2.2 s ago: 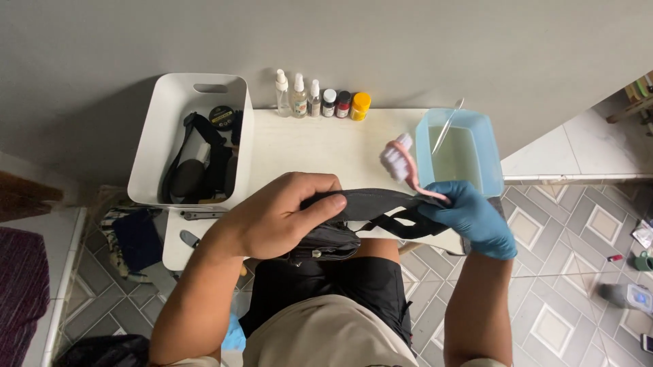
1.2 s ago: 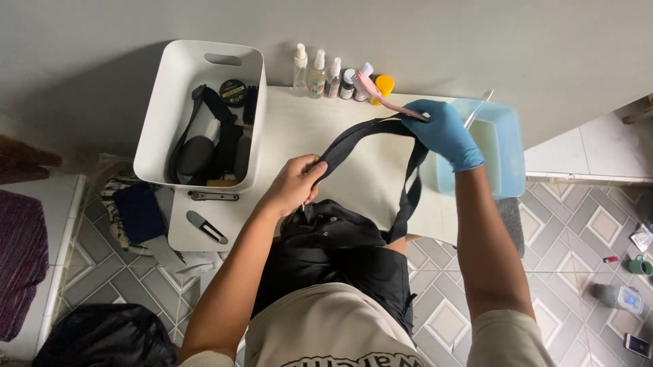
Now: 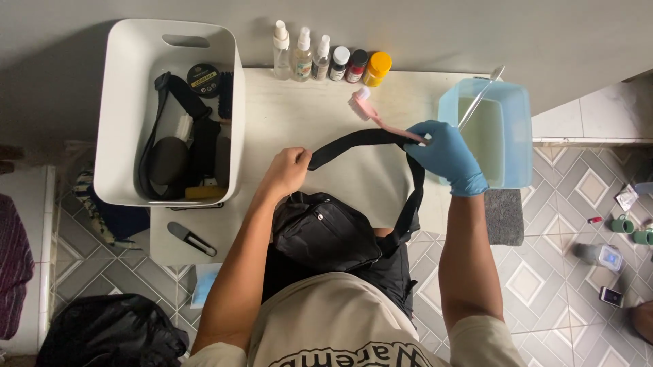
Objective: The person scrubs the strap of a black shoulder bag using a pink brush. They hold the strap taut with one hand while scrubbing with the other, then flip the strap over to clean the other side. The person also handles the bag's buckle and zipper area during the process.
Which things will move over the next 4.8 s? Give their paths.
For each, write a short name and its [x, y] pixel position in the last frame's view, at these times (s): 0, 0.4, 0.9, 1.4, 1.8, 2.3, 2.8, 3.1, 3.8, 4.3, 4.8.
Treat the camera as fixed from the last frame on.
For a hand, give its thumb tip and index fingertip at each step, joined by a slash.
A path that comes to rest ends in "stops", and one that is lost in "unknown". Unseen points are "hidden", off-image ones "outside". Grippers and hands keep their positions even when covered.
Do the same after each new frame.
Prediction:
black shoulder bag: [326, 231] [322, 233] [316, 234] [342, 220] [340, 214] [345, 216] [341, 215] [343, 216] [334, 221] [340, 219] [348, 220]
pink brush: [382, 122] [404, 124] [386, 137] [412, 55] [341, 116] [350, 105] [354, 107] [346, 155] [320, 180] [332, 172] [383, 129]
left hand: [304, 152]/[303, 173] [298, 152]/[293, 170] [255, 150]/[259, 161] [293, 166]/[300, 161] [298, 169]/[297, 163] [291, 166]/[296, 159] [297, 170]/[296, 162] [298, 168]/[294, 161] [317, 207]/[305, 184] stops
right hand: [410, 148]/[408, 134] [405, 157]/[420, 135] [405, 170]/[403, 161] [444, 86]/[448, 78] [365, 136]/[359, 114] [378, 125]/[373, 118] [377, 134]/[372, 119] [369, 170]/[360, 157] [350, 197]/[341, 182] [357, 184]/[351, 177] [401, 151]/[397, 139]

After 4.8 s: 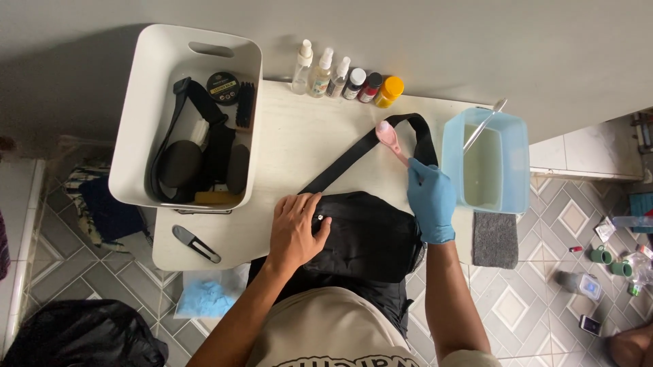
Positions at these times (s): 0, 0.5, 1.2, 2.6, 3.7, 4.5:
pink brush: [398, 151] [347, 189] [349, 187] [337, 191] [355, 178] [396, 147]
left hand: [328, 219]/[321, 195] [323, 218]/[320, 193] [321, 219]/[318, 192] [320, 218]/[327, 200] [311, 211]/[325, 188] [309, 212]/[325, 190]
right hand: [413, 172]/[410, 161] [368, 202]/[364, 192] [370, 199]/[366, 190] [364, 207]/[355, 195] [380, 191]/[371, 180] [412, 173]/[407, 160]

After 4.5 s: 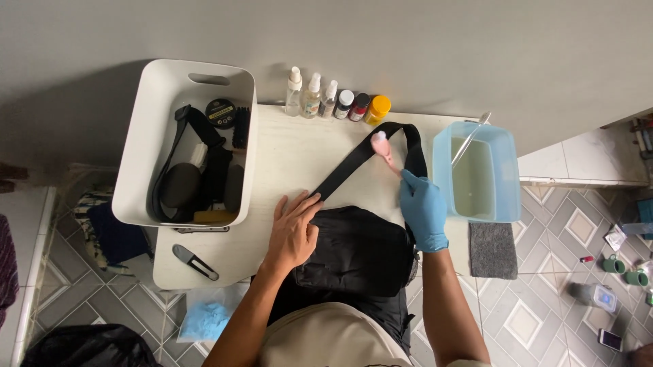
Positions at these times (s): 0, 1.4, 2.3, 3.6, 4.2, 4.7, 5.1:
pink brush: [390, 160] [379, 168] [335, 206] [371, 171] [398, 165] [375, 180] [373, 181]
left hand: [307, 226]/[322, 204] [307, 217]/[310, 213] stops
right hand: [406, 184]/[401, 172] [394, 192]/[395, 179] [364, 220]/[357, 209] [394, 194]/[390, 183] [408, 203]/[411, 188] [398, 217]/[392, 194] [397, 215]/[390, 193]

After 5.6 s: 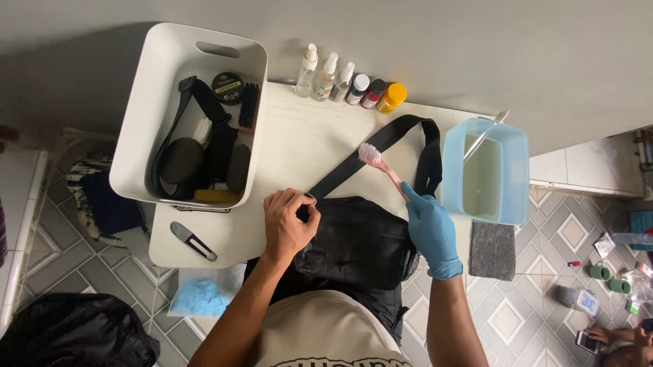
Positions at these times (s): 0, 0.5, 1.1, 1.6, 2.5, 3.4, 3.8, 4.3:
pink brush: [387, 170] [387, 170] [377, 179] [380, 174] [389, 167] [357, 193] [369, 182] [345, 201]
right hand: [410, 207]/[403, 185] [409, 208]/[404, 186] [403, 210]/[395, 189] [405, 208]/[398, 187] [418, 209]/[412, 187] [383, 213]/[379, 200] [390, 208]/[387, 192] [377, 224]/[373, 208]

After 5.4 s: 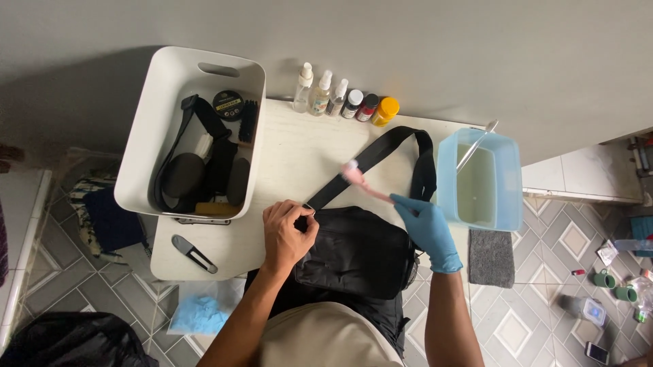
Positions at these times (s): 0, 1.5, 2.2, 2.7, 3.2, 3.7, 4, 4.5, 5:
pink brush: [368, 189] [385, 177] [364, 191] [394, 176] [357, 202] [387, 178] [369, 187] [346, 209] [396, 173]
right hand: [396, 208]/[393, 199] [405, 205]/[402, 190] [396, 215]/[392, 203] [414, 204]/[411, 190] [390, 220]/[387, 209] [406, 207]/[403, 193] [396, 209]/[392, 197] [381, 227]/[377, 214] [410, 202]/[408, 189]

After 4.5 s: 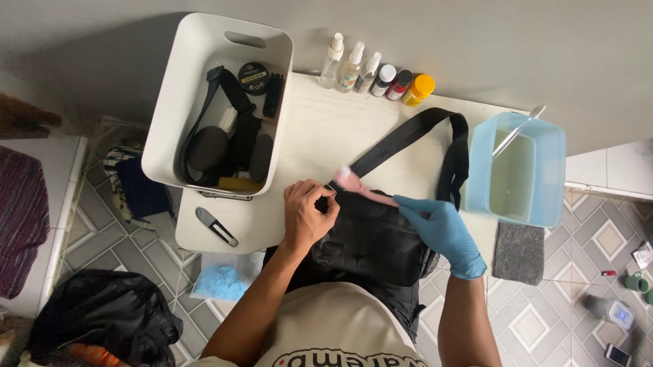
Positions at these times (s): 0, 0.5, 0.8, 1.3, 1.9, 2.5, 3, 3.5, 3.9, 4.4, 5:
pink brush: [367, 193] [423, 159] [424, 159] [384, 181] [393, 170] [375, 191] [408, 173] [382, 191] [381, 195] [405, 175] [392, 180]
left hand: [330, 198]/[334, 197] [329, 198]/[334, 197] [329, 198]/[334, 197] [330, 198]/[334, 196] [330, 199]/[334, 197] [330, 199]/[334, 197] [342, 201]/[332, 195] stops
right hand: [403, 214]/[400, 200] [436, 191]/[435, 177] [435, 191]/[435, 176] [415, 203]/[412, 192] [417, 197]/[417, 184] [412, 215]/[402, 200] [424, 204]/[427, 190] [411, 224]/[405, 207] [413, 217]/[408, 207] [425, 208]/[425, 193] [419, 211]/[418, 198]

